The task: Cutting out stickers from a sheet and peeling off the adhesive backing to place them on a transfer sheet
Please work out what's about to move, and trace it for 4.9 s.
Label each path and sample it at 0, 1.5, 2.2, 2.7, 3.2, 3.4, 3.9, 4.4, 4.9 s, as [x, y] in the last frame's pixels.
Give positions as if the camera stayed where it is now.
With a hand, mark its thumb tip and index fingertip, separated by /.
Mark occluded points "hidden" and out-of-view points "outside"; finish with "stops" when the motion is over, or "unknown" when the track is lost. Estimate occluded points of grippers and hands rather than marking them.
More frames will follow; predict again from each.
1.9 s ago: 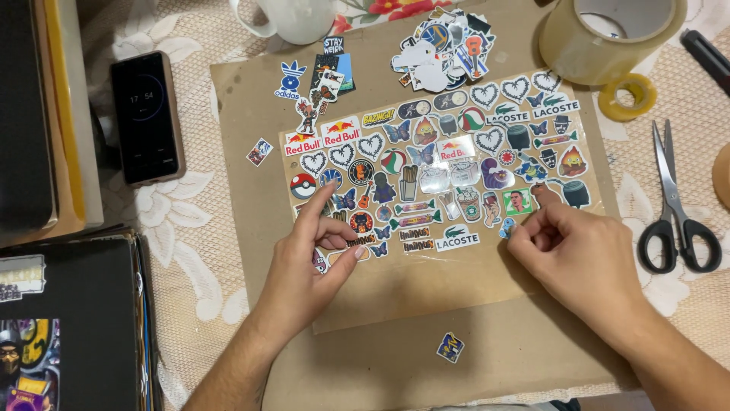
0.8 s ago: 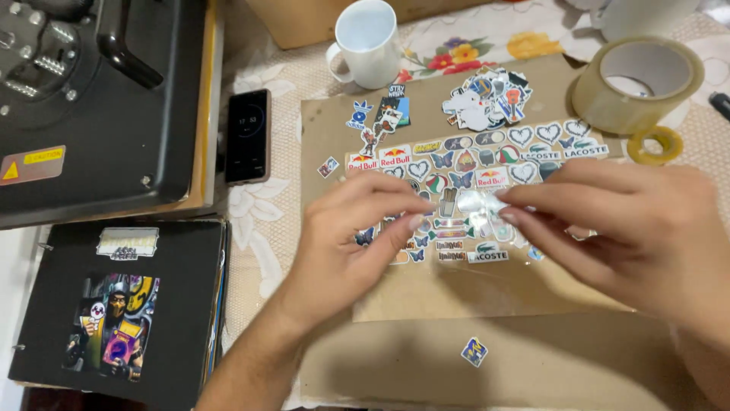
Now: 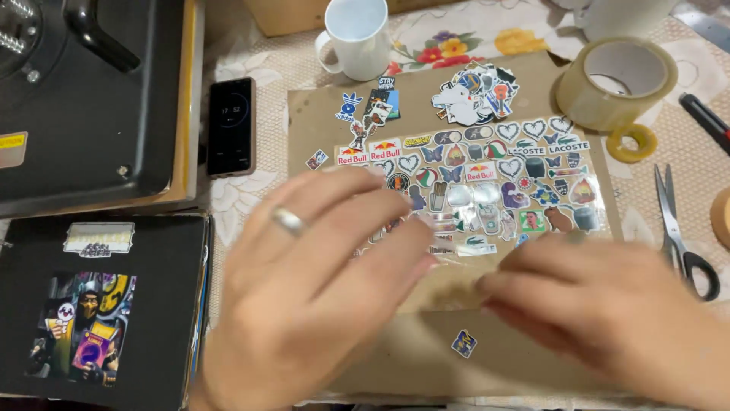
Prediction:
brown butterfly sticker: hidden hidden [386, 133] [491, 200] [544, 252] [544, 250] [552, 249] stops
left hand: [425, 246]/[418, 235] [367, 154]/[327, 81] [368, 132]/[342, 81] [372, 144]/[362, 96] [357, 134]/[335, 88] [355, 133]/[336, 88] [409, 141]/[414, 135] [485, 243]/[494, 238] [490, 239]/[480, 196]
right hand: [494, 316]/[481, 291] [378, 133]/[371, 120] [394, 130]/[389, 125] [494, 194]/[503, 194] [556, 252]/[554, 264] [554, 254]/[560, 270] [619, 204]/[637, 209] [526, 237]/[517, 219] [530, 230]/[537, 237]

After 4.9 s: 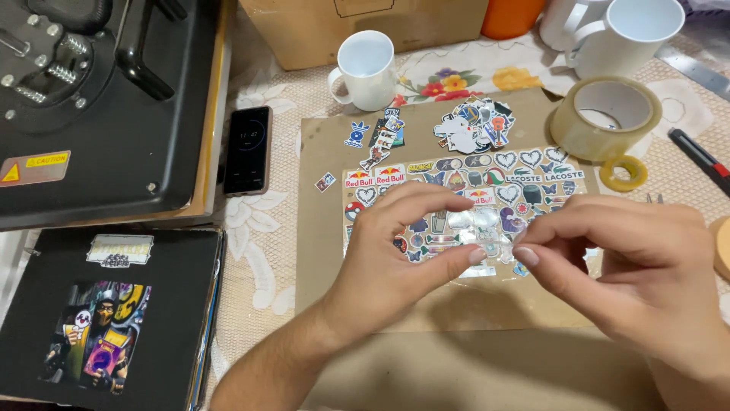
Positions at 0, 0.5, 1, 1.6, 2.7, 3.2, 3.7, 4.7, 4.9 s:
black-handled scissors: [655, 200] [661, 249] [664, 269] [595, 359] [522, 294] [505, 255] [502, 257] [704, 269] [704, 269]
strip of clear tape: [493, 234] [467, 234] [471, 241] [496, 279] [492, 264] [474, 222] [466, 215] [469, 248] [467, 244]
left hand: [481, 253]/[471, 214] [463, 237]/[460, 228] [462, 241]/[465, 235] [480, 277]/[466, 270] [476, 267]/[474, 259] [482, 269]/[478, 269] [474, 239]/[472, 238] [455, 259]/[433, 221] [456, 253]/[444, 215]
right hand: [518, 246]/[525, 252] [607, 246]/[645, 164] [668, 301]/[681, 264] [571, 395]/[578, 323] [483, 332]/[505, 285] [510, 271]/[518, 249] [505, 269]/[521, 244] [550, 287]/[543, 252] [548, 282]/[550, 267]

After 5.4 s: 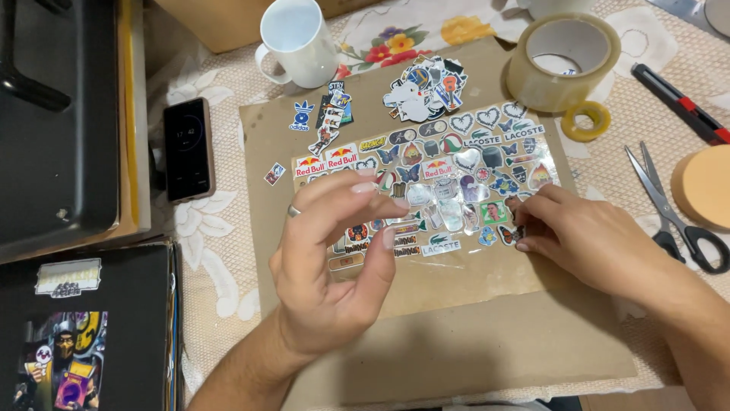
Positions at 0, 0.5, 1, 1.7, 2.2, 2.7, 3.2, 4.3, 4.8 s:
brown butterfly sticker: [510, 235] [503, 247] [523, 281] [529, 293] [538, 230] [513, 235] stops
strip of clear tape: [399, 221] [460, 254] hidden hidden hidden hidden hidden hidden hidden
left hand: [381, 230]/[363, 195] [408, 260]/[441, 235] [494, 291]/[514, 291] [478, 304]/[513, 290] [462, 261]/[465, 230] [493, 283]/[499, 225] [503, 310]/[506, 231] [503, 311]/[511, 225] [319, 174]/[288, 137]
right hand: [523, 246]/[526, 227] [539, 253]/[526, 249] [546, 308]/[526, 294] [549, 312]/[533, 297] [567, 236]/[550, 227] [526, 233]/[528, 201] [514, 231]/[527, 199] [520, 229]/[536, 205] [456, 130]/[455, 117]

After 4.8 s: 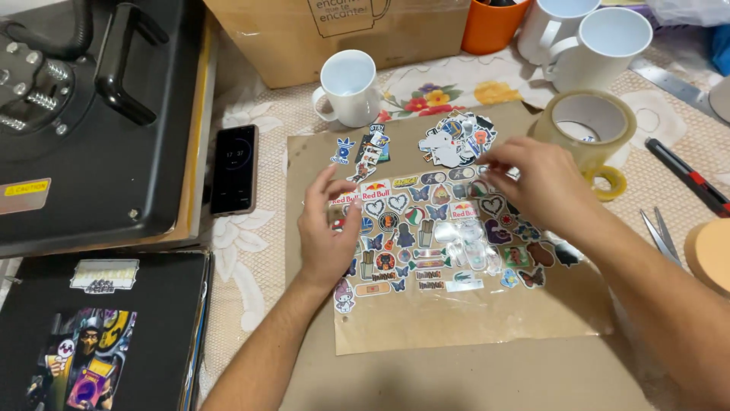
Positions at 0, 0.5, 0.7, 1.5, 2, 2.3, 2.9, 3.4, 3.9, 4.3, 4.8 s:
loose Lacoste sticker: hidden hidden hidden hidden [406, 288] [408, 285] [384, 181] [308, 169] [335, 144] stops
blue and white cartoon character sticker: hidden hidden hidden [441, 133] [429, 252] [403, 236] [293, 183] [282, 187] [293, 181] [312, 183] [397, 142]
left hand: [357, 205]/[335, 169] [341, 203]/[312, 172] [337, 202]/[307, 171] [339, 201]/[307, 169] [420, 269]/[404, 208] [398, 246]/[373, 198] [293, 188]/[252, 176] [282, 192]/[242, 179] [286, 197]/[248, 184] [295, 197]/[259, 179] [308, 187]/[274, 167]
right hand: [483, 179]/[482, 167] [446, 149]/[446, 134] [441, 150]/[443, 132] [447, 148]/[449, 138] [440, 296]/[426, 288] [441, 293]/[433, 289] [399, 177]/[387, 179] [323, 172]/[321, 175] [350, 154]/[349, 154] [373, 142]/[371, 136] [397, 135]/[395, 126]

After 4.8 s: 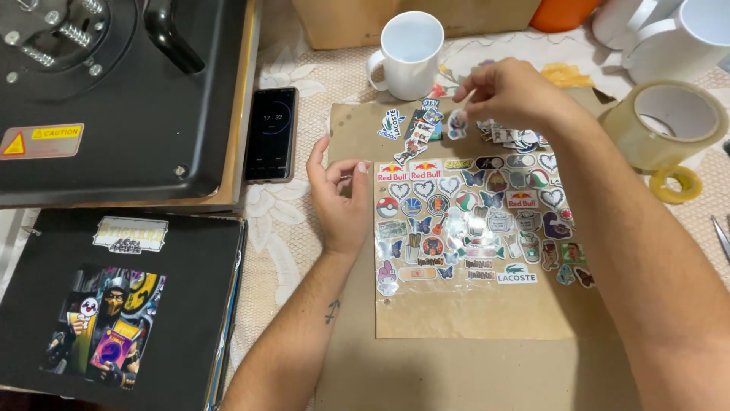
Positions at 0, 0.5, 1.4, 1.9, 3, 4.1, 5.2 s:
black-handled scissors: [722, 240] [722, 240] [722, 240] [722, 240] [722, 240] hidden outside
blue and white cartoon character sticker: [457, 123] [418, 130] [355, 142] stops
strip of clear tape: hidden hidden [265, 137] hidden hidden hidden [603, 263]
left hand: [361, 164]/[325, 138] [401, 178]/[367, 131] [326, 167]/[271, 146] [357, 178]/[313, 134] [433, 127]/[458, 82] [448, 120]/[449, 112] [579, 277]/[574, 252]
right hand: [458, 116]/[456, 105] [426, 148]/[408, 139] [354, 131]/[350, 126] [470, 75]/[471, 76] [519, 134]/[517, 114] [662, 220]/[670, 200] [713, 360]/outside

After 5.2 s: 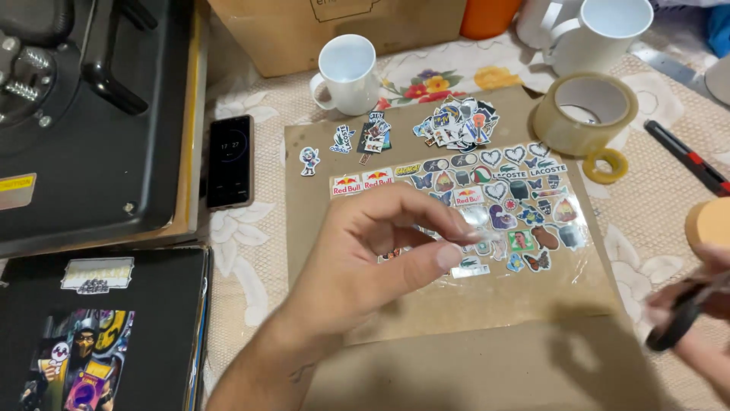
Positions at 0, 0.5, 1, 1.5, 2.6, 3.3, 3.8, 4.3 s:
black-handled scissors: [684, 311] [520, 297] [524, 280] [501, 261] [684, 214] stops
strip of clear tape: [477, 241] [501, 266] [497, 247] [471, 206] hidden hidden hidden hidden
small white-backed sticker: hidden hidden hidden hidden hidden [417, 134] [411, 120] [406, 132]
left hand: [457, 255]/[457, 234] [485, 269]/[487, 258] [484, 245]/[492, 245] [489, 253]/[494, 244] [356, 230]/[337, 209] [346, 232]/[348, 213] [351, 235]/[349, 212] [366, 214]/[338, 174]
right hand: [649, 324]/[692, 251] [482, 347]/[498, 296] [483, 304]/[496, 279] [516, 256]/[506, 242] [489, 181]/[491, 178] [428, 136]/[421, 127] [423, 122]/[421, 122] [421, 123]/[419, 115]

